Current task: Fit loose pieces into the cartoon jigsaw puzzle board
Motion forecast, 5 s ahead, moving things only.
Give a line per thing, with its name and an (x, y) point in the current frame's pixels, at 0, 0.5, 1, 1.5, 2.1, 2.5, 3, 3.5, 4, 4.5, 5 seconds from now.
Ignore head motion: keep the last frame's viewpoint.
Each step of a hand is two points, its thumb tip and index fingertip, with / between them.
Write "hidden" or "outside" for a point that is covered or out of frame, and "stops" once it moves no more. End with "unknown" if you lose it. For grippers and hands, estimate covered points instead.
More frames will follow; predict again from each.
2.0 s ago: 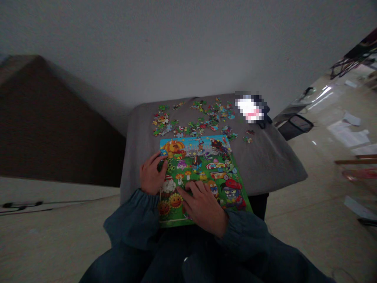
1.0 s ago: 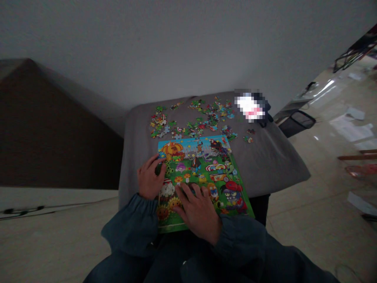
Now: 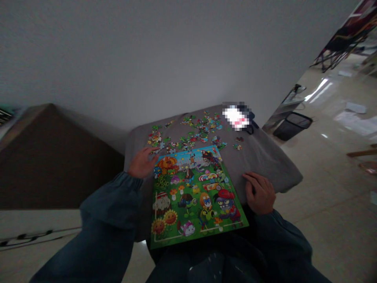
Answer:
light blue puzzle piece: hidden hidden (162, 144) (185, 193) (204, 211) (205, 212) (220, 202) (213, 204) (213, 205) (223, 169) (194, 156)
beige puzzle piece: hidden hidden hidden (184, 209) (200, 222) (189, 212) (146, 188) stops
left hand: (158, 155)/(159, 150) (173, 151)/(170, 149) (173, 143)/(169, 147) (190, 197)/(185, 206) (205, 215)/(204, 212) (196, 216)/(196, 205) (151, 188)/(146, 179) (152, 187)/(148, 180) stops
right hand: (248, 182)/(243, 176) (249, 182)/(243, 176) (249, 182)/(243, 176) (241, 192)/(236, 180) (209, 216)/(203, 207) (209, 217)/(206, 210) (221, 208)/(217, 192) (215, 210)/(213, 197) (213, 211)/(213, 200) (229, 173)/(220, 165) (196, 155)/(191, 155)

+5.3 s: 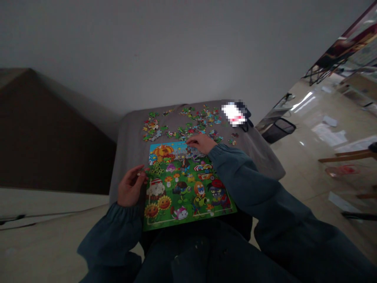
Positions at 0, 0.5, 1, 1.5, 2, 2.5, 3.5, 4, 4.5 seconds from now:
beige puzzle piece: (141, 172) (141, 172) (142, 172) (141, 172) (149, 172) (166, 181) (157, 184) (156, 186) (158, 189)
left hand: (147, 172)/(143, 167) (146, 173)/(144, 167) (146, 172)/(143, 167) (146, 173)/(144, 167) (154, 175)/(151, 164) (172, 187)/(172, 179) (156, 193)/(161, 190) (151, 198)/(155, 191) (153, 199)/(158, 194)
right hand: (189, 145)/(184, 145) (191, 145)/(186, 145) (193, 150)/(187, 146) (193, 152)/(190, 152) (189, 157)/(185, 154) (180, 185)/(173, 181) (210, 152)/(207, 151) stops

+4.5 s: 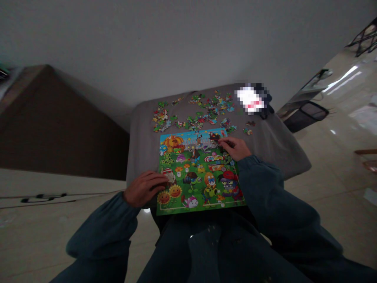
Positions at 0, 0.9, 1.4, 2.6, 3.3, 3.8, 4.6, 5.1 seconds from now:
left hand: (164, 187)/(169, 182) (163, 190)/(169, 187) (163, 195)/(171, 188) (164, 200)/(167, 188) (164, 199)/(167, 188) (157, 187)/(161, 178) (149, 148)/(154, 149) (150, 147)/(155, 148)
right hand: (221, 143)/(218, 142) (221, 143)/(217, 142) (221, 143)/(217, 142) (221, 143)/(217, 143) (220, 143)/(217, 143) (220, 143)/(217, 143) (208, 122)/(211, 117) (219, 134)/(211, 127)

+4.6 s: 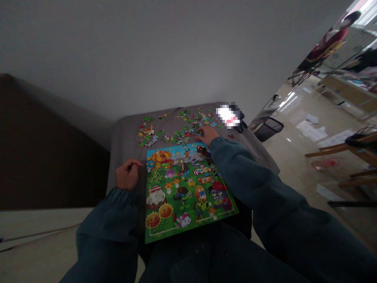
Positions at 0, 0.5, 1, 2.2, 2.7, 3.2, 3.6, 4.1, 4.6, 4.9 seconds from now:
dark brown puzzle piece: (231, 137) (231, 137) (231, 137) (232, 138) (170, 165) (162, 162) (158, 161) (159, 161) (156, 160) (156, 160)
red puzzle piece: hidden hidden hidden hidden hidden hidden (187, 130) (212, 153) (215, 174) (218, 180)
left hand: (135, 165)/(140, 166) (137, 165)/(142, 165) (137, 165)/(142, 165) (139, 166)/(143, 166) (161, 173)/(162, 168) (160, 165)/(158, 165) (155, 162)/(155, 161) (156, 162)/(154, 160) (153, 160)/(150, 158) (153, 160)/(151, 158)
right hand: (195, 137)/(197, 132) (206, 147)/(198, 141) (208, 147)/(206, 145) (231, 140)/(231, 138) (176, 167)/(170, 166) (172, 150)/(168, 148) (185, 135)/(184, 132) (212, 155)/(209, 150) (217, 180)/(211, 171) (220, 186)/(215, 176)

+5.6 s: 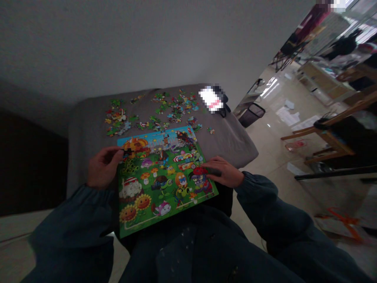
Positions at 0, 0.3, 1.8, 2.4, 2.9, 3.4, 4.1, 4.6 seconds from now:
dark brown puzzle piece: (128, 152) (127, 153) (177, 184) (180, 136) (181, 136) (179, 135) hidden hidden
left hand: (122, 152)/(121, 150) (123, 152)/(121, 150) (157, 190)/(159, 185) (117, 151)/(119, 148) (119, 151)/(122, 148) (120, 152)/(123, 149) stops
right hand: (207, 176)/(199, 166) (202, 182)/(197, 166) (184, 186)/(176, 181) (183, 138)/(179, 136) (183, 141)/(180, 136) (178, 135)/(175, 130) (144, 130)/(143, 126) (156, 122)/(153, 116)

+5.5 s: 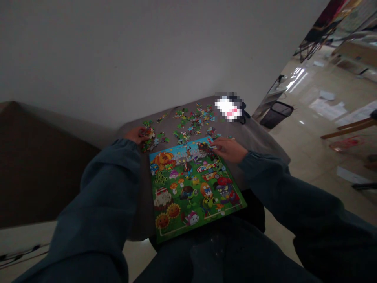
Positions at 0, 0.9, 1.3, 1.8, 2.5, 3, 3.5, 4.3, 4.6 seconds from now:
small bunch of puzzle pieces: (145, 133) (150, 134) (163, 181) (175, 225) (131, 213) (131, 214) (134, 211) stops
white and green puzzle piece: hidden hidden (172, 182) (188, 217) (174, 202) (168, 198) (167, 197) (171, 198) (172, 196)
left hand: (149, 134)/(147, 135) (154, 126)/(150, 129) (166, 180)/(162, 176) (183, 222)/(179, 221) (144, 204)/(141, 203) (143, 205)/(141, 203) (146, 202)/(143, 201) stops
right hand: (213, 150)/(208, 147) (242, 166)/(236, 164) (220, 207)/(213, 193) (189, 222)/(184, 216) (176, 204)/(173, 201) (171, 198)/(166, 194) (172, 196)/(166, 194) (168, 205)/(172, 201) (175, 201)/(173, 200)

